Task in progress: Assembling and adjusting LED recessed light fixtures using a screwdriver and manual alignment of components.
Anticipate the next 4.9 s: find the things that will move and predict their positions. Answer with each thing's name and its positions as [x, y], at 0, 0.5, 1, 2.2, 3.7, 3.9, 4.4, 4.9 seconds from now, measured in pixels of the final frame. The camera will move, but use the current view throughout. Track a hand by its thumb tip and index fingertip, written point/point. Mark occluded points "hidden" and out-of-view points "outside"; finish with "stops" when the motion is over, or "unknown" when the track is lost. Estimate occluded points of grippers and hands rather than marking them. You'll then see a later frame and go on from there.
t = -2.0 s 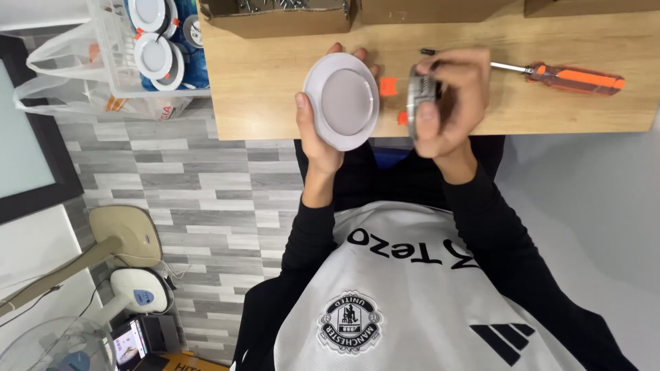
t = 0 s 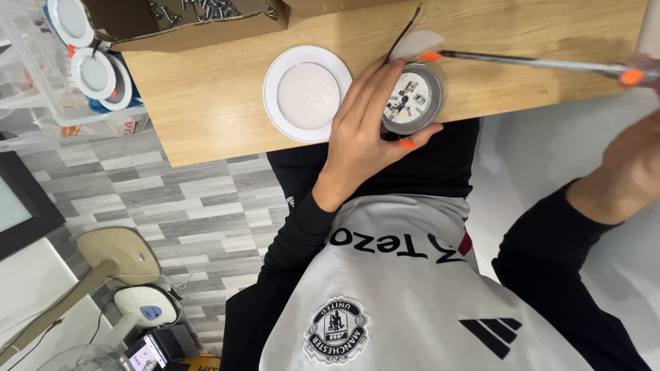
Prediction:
orange-handled screwdriver: hidden [550, 106] [549, 108] [541, 85] [532, 117] [531, 118] [509, 148] [495, 165]

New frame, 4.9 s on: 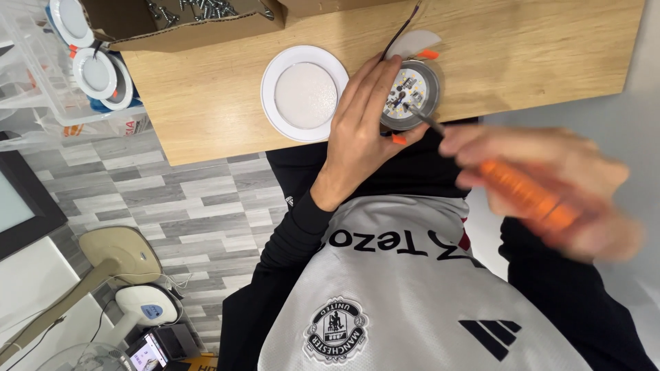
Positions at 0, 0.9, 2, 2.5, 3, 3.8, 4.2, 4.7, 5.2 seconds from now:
orange-handled screwdriver: [485, 165] [513, 185] [475, 145] [467, 159] [512, 164] [518, 138] [526, 121] [599, 141] [470, 115]
grey metal LED housing with wire: [407, 95] [408, 96] [406, 98] [405, 98] [410, 98] [408, 100] [406, 100] [405, 101] [416, 139]
left hand: [429, 117]/[396, 66] [429, 115]/[396, 65] [426, 117]/[393, 68] [427, 115]/[396, 68] [434, 115]/[403, 64] [431, 114]/[400, 67] [430, 116]/[398, 67] [427, 123]/[398, 73] [433, 174]/[406, 104]
right hand: [575, 237]/[467, 158] [546, 228]/[491, 184] [521, 186]/[434, 145] [550, 215]/[442, 142] [546, 205]/[499, 162] [559, 163]/[509, 142] [620, 139]/[517, 132] [628, 126]/[612, 91] [444, 118]/[446, 98]

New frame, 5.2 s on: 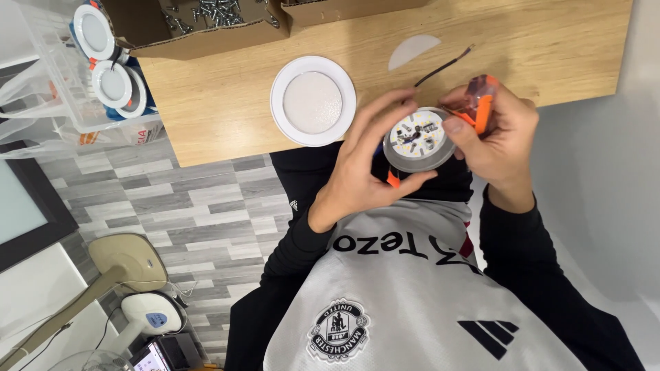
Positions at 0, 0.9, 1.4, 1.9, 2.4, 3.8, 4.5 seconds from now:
orange-handled screwdriver: [472, 115] [477, 123] [481, 150] [613, 171] [616, 135] [564, 169] [565, 145]
grey metal LED housing with wire: [420, 139] [428, 142] [414, 131] [423, 104] [423, 92] stops
left hand: [437, 173]/[410, 103] [383, 172]/[396, 120] [387, 163]/[396, 103] [429, 139]/[415, 106] [428, 120]/[424, 78] [425, 119]/[428, 82] [425, 114]/[425, 79]
right hand: [447, 118]/[449, 100] [500, 90]/[466, 111] [451, 166]/[467, 122] outside/[604, 158] outside/[640, 144] [595, 213]/[587, 166] [568, 175]/[591, 140]

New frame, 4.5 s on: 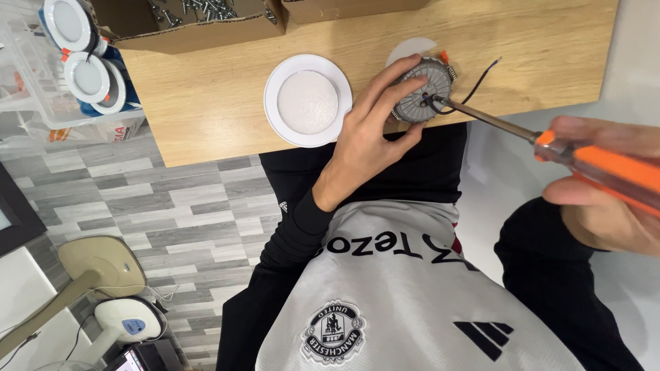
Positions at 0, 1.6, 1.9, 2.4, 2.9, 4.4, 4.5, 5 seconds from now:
orange-handled screwdriver: [557, 147] [560, 125] [564, 93] [551, 98] [575, 117] [613, 53] [614, 61] [547, 192]
right hand: [561, 176]/[580, 143] [628, 110]/[583, 91] [608, 100]/[639, 58] [624, 117]/[598, 54] [659, 133]/[640, 73] outside outside [528, 180]/outside

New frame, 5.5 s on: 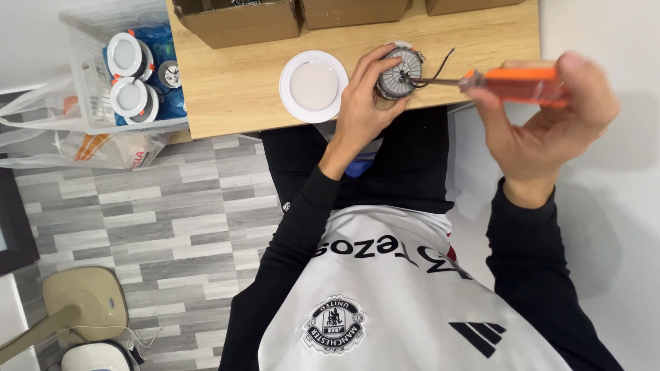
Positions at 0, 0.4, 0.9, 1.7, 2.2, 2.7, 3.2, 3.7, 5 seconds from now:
orange-handled screwdriver: [481, 82] [556, 25] [496, 15] [452, 45] [434, 46] [432, 46] [432, 39] stops
white plastic trim ring: [313, 86] [313, 86] [313, 86] [313, 86] [313, 86] [313, 86] [324, 85] [373, 94] [412, 82]
frosted white diffuser disc: [313, 86] [313, 86] [313, 86] [313, 86] [313, 86] [313, 86] [326, 87] [372, 98] outside
left hand: [409, 95]/[399, 61] [408, 94]/[393, 50] [403, 93]/[391, 39] [391, 83]/[394, 51] unknown
right hand: [471, 79]/[575, 62] [596, 26]/[626, 14] [524, 8]/outside [469, 44]/[501, 17] [450, 49]/[470, 34] [452, 46]/[466, 34] [442, 46]/[446, 41] [406, 95]/[384, 79] [451, 68]/[421, 78]

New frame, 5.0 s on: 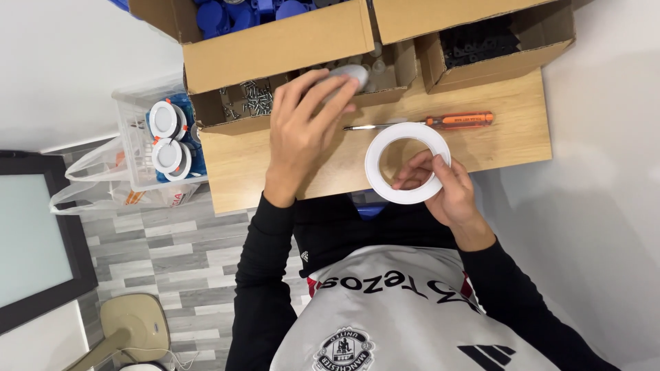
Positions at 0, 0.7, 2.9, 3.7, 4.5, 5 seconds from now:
frosted white diffuser disc: [348, 78] [333, 80] stops
assembled white downlight with orange clips: [168, 156] [168, 156] [168, 156] [168, 156] [162, 171] [157, 183]
left hand: [355, 105]/[356, 90] [377, 180]/[374, 143] [357, 172]/[357, 161] [163, 140]/[155, 135] unknown
right hand: [440, 159]/[413, 166] [425, 170]/[405, 162] outside [278, 196]/[264, 186] [264, 186]/[254, 178] [268, 199]/[263, 190]

